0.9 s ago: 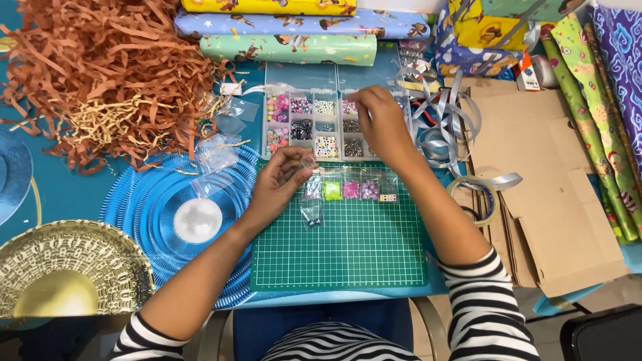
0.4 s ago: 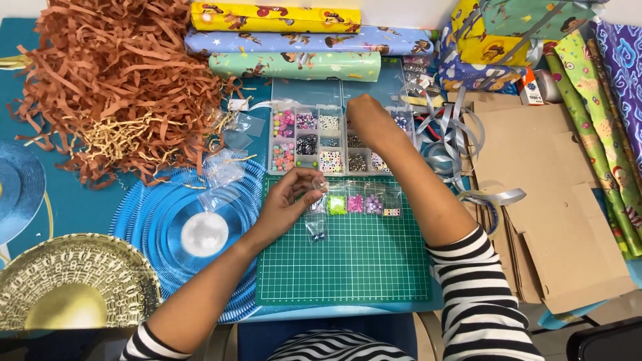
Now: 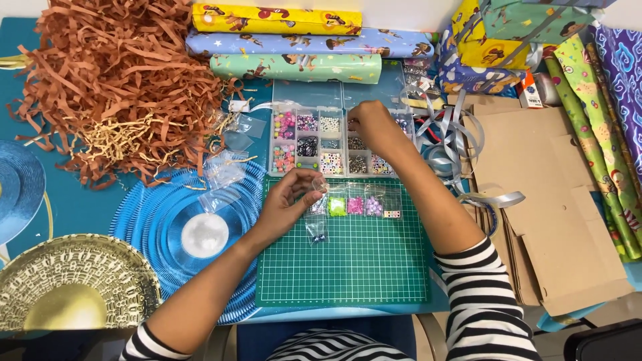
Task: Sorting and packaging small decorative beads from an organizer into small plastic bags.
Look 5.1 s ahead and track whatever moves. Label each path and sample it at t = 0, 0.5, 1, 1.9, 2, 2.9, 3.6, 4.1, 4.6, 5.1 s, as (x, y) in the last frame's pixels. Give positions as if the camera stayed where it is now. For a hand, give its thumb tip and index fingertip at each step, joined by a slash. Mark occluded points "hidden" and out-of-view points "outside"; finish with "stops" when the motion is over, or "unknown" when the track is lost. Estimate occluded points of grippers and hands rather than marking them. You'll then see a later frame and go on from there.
pinch of small pink beads: hidden (363, 112) (364, 113) (348, 140) (336, 170) hidden hidden hidden hidden hidden
left hand: (321, 194)/(319, 172) (324, 201)/(323, 172) (324, 202)/(326, 175) stops
right hand: (353, 128)/(348, 127) (358, 117)/(357, 106) (359, 116)/(362, 104) (343, 145)/(339, 134) (337, 169)/(328, 165) (330, 189)/(322, 193) (326, 184)/(319, 179) (323, 185)/(313, 180) (325, 184)/(314, 179) (327, 189)/(316, 186)

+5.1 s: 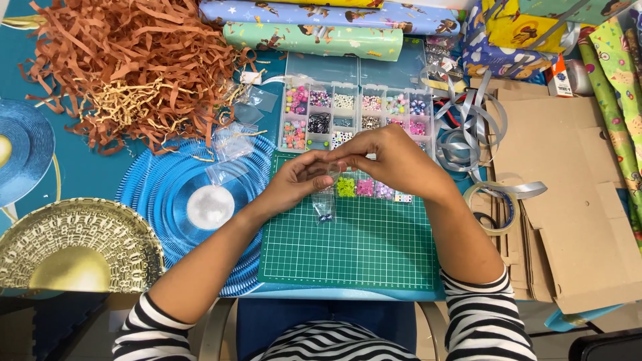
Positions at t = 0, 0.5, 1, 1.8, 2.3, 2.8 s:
left hand: (333, 182)/(338, 156) (332, 181)/(338, 154) (333, 181)/(337, 154) (329, 173)/(337, 149) (320, 160)/(336, 150) (328, 175)/(337, 154)
right hand: (338, 163)/(326, 159) (334, 164)/(327, 155) (328, 161)/(321, 155) (362, 185)/(360, 178) (359, 186)/(359, 183) (335, 166)/(335, 163)

